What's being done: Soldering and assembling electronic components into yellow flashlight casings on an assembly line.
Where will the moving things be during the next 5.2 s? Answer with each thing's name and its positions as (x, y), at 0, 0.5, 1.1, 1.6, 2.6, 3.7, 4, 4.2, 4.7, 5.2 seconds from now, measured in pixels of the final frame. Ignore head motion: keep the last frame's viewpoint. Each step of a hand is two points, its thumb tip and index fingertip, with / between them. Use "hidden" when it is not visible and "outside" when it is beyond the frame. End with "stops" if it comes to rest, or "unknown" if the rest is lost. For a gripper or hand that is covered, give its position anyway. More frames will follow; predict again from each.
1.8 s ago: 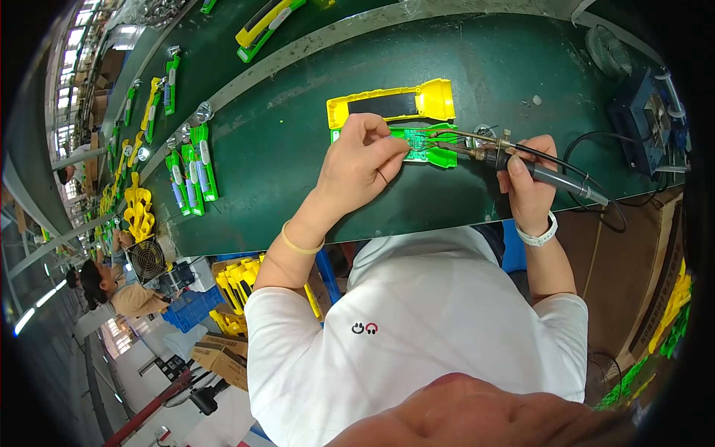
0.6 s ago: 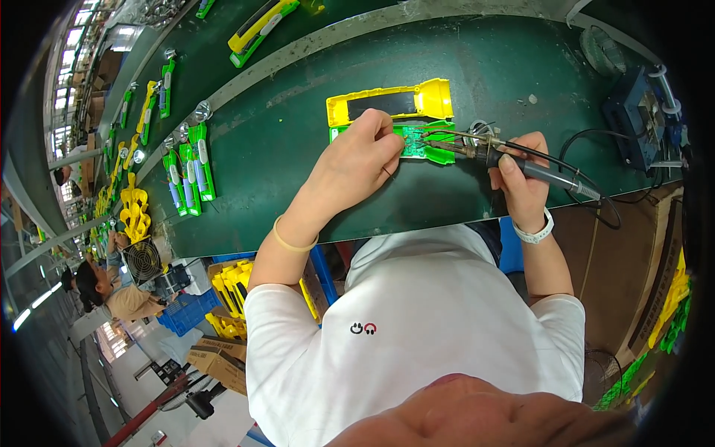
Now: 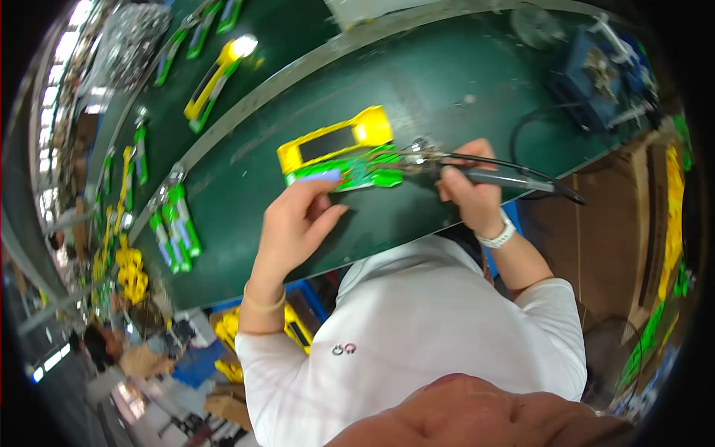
soldering iron: (469, 174) (464, 175) (482, 159) (412, 133) (456, 130) (455, 139) (431, 118) (424, 123) (433, 129) (422, 139)
yellow flashlight casing: (335, 139) (335, 139) (335, 139) (326, 144) (337, 159) (338, 162) (340, 160) (342, 163) (351, 168) (345, 168)
green flashlight half with circuit board: (346, 172) (346, 172) (346, 172) (338, 186) (329, 203) stops
left hand: (336, 208)/(330, 197) (339, 197)/(348, 184) (341, 194)/(349, 181) (370, 181)/(366, 159) (349, 173)/(350, 164) (350, 164)/(349, 162) (353, 161)/(348, 161) (356, 167)/(351, 166) (340, 188)/(329, 182) (307, 176)/(303, 169)
right hand: (444, 171)/(455, 161) (440, 173)/(454, 164) (477, 150)/(474, 141) (440, 113)/(401, 102) (455, 128)/(458, 119) (443, 135)/(451, 128) (410, 113)/(413, 103) (402, 121)/(406, 112) (418, 123)/(421, 117) (408, 144)/(420, 129)

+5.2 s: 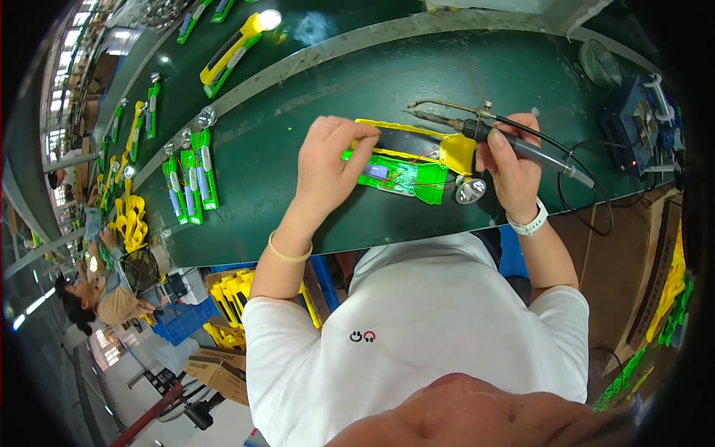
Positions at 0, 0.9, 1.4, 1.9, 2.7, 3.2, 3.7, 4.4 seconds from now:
soldering iron: (500, 137) (450, 148) (515, 137) (461, 152) (448, 150) (512, 134) (458, 154) (518, 135)
left hand: (370, 143)/(368, 135) (363, 147)/(367, 142) stops
right hand: (488, 139)/(499, 127) (436, 154)/(450, 143) (506, 128)/(511, 123) (442, 153)/(457, 144) (430, 154)/(443, 145) (500, 126)/(504, 116) (440, 156)/(452, 146) (508, 127)/(509, 119)

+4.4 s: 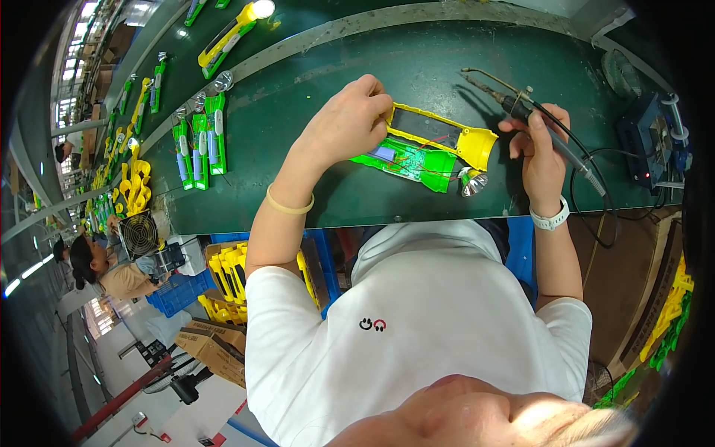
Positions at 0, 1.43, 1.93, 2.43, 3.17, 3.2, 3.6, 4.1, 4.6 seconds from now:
soldering iron: (538, 126) (532, 138) (531, 182) (531, 185) (534, 144) (535, 142) (534, 141) (531, 146) (543, 163)
left hand: (380, 119)/(383, 117) (441, 147)/(444, 143) (442, 145)/(442, 141) (445, 142)/(440, 138) (447, 140)/(440, 139) (448, 140)/(441, 139) (448, 143)/(445, 137) (385, 122)/(382, 114) (442, 152)/(443, 144)
right hand: (529, 117)/(531, 110) (524, 127)/(522, 117) (517, 178)/(531, 171) (513, 179)/(528, 173) (525, 137)/(531, 125) (526, 136)/(531, 125) (529, 136)/(532, 126) (524, 138)/(529, 129) (532, 160)/(540, 150)

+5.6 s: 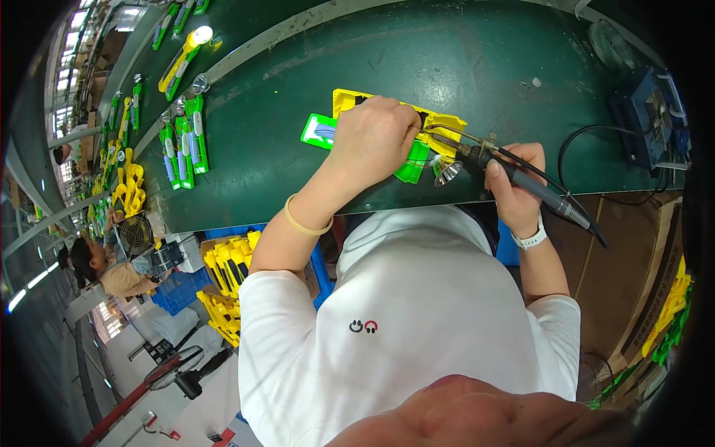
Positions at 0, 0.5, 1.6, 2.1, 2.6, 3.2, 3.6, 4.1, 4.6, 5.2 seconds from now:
soldering iron: (509, 171) (509, 127) (507, 127) (508, 132) (538, 150) (543, 152) (539, 151) (541, 137) (553, 125) (551, 99)
yellow flashlight casing: (400, 120) (392, 118) (392, 118) (398, 121) (323, 30) outside stops
green flashlight half with circuit board: (365, 145) (365, 145) (365, 145) (372, 157) (326, 48) (255, 7) stops
green flashlight half with circuit board: hidden hidden hidden hidden hidden outside outside (231, 79) (223, 126) (223, 126)
green flashlight half with circuit board: hidden hidden hidden hidden hidden outside outside (261, 89) (258, 113) (258, 113)
left hand: (412, 129)/(410, 126) (413, 126)/(411, 125) (417, 128)/(404, 118) (371, 116)/(377, 92) (303, 62)/(298, 31) outside outside (257, 123)/(237, 106) (359, 269)/(353, 267) (364, 277)/(364, 273)
right hand: (489, 166)/(507, 160) (496, 121)/(505, 111) (495, 120)/(504, 111) (502, 127)/(506, 114) (539, 144)/(542, 135) (557, 163)/(558, 152) (558, 165)/(557, 158) (555, 144)/(544, 130) (566, 128)/(553, 123) (559, 98)/(556, 85)

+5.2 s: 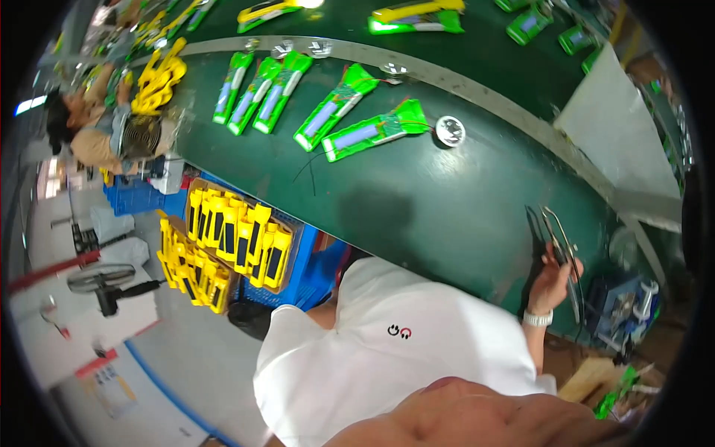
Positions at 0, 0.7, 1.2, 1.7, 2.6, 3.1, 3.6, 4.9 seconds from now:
soldering iron: (563, 263) (594, 261) (590, 251) (589, 260) (609, 336) (653, 328) (658, 339) hidden
cardboard box: (240, 237) (248, 224) (252, 213) (236, 232) (464, 122) (641, 145) (658, 113) (551, 3)
pile of yellow flashlight casings: (239, 236) (246, 227) (247, 215) (230, 234) (458, 95) (634, 135) (607, 195) (588, 184)
left hand: (331, 284)/(331, 280) (229, 251)/(232, 248) (241, 245)/(246, 235) (214, 284)/(219, 272) (361, 91)/(395, 78) (610, 108)/(604, 57) (630, 110)/(620, 35) unknown
right hand: (569, 268)/(573, 256) (593, 269)/(588, 255) (590, 255)/(590, 249) (591, 258)/(590, 249) (597, 359)/(617, 336) (646, 338)/(652, 339) (647, 353)/(660, 336) (652, 353)/(663, 343)

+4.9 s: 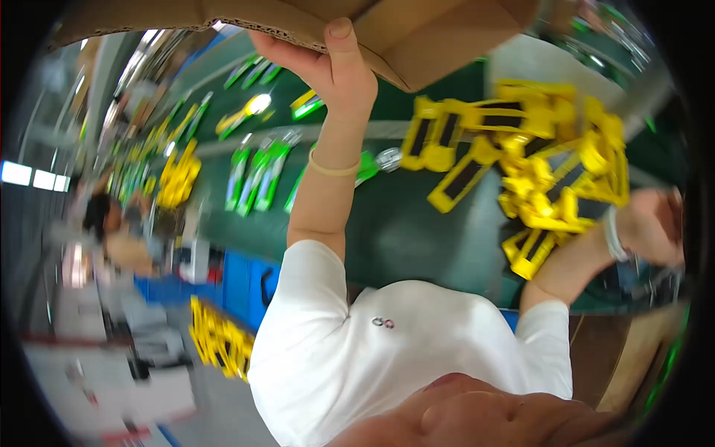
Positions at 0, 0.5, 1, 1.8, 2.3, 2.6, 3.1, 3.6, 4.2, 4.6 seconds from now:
soldering iron: hidden hidden (670, 181) (570, 256) (513, 235) (529, 231) (533, 230) (543, 228) (494, 236) (496, 233)
cardboard box: (369, 34) (208, 298) (243, 294) stops
pile of yellow flashlight casings: (547, 162) (547, 162) (547, 162) (556, 177) (547, 178) (551, 176) (545, 176) (555, 188) (532, 186) (532, 178)
yellow flashlight casing: (420, 134) (420, 134) (420, 134) (420, 134) (425, 129) (402, 146) (351, 175) stops
yellow flashlight casing: (448, 134) (448, 134) (448, 134) (448, 134) (451, 124) (427, 133) (348, 173) stops
yellow flashlight casing: hidden hidden hidden (513, 180) (492, 182) (492, 182) (497, 179) (401, 167) (392, 159) (384, 169)
yellow flashlight casing: hidden hidden hidden (504, 205) (484, 206) (484, 206) (493, 200) (408, 188) (402, 176) (398, 182)
yellow flashlight casing: hidden hidden hidden hidden hidden hidden hidden (502, 202) (502, 202) (420, 236)
left hand: (337, 22)/(250, 18) (185, 332)/(191, 323) (362, 263)/(351, 239) (456, 230)/(471, 221) (448, 143)/(434, 125) (415, 167)/(401, 153) (467, 225)/(480, 177) (388, 212)/(379, 170) (387, 208)/(385, 177) (392, 238)/(395, 232)

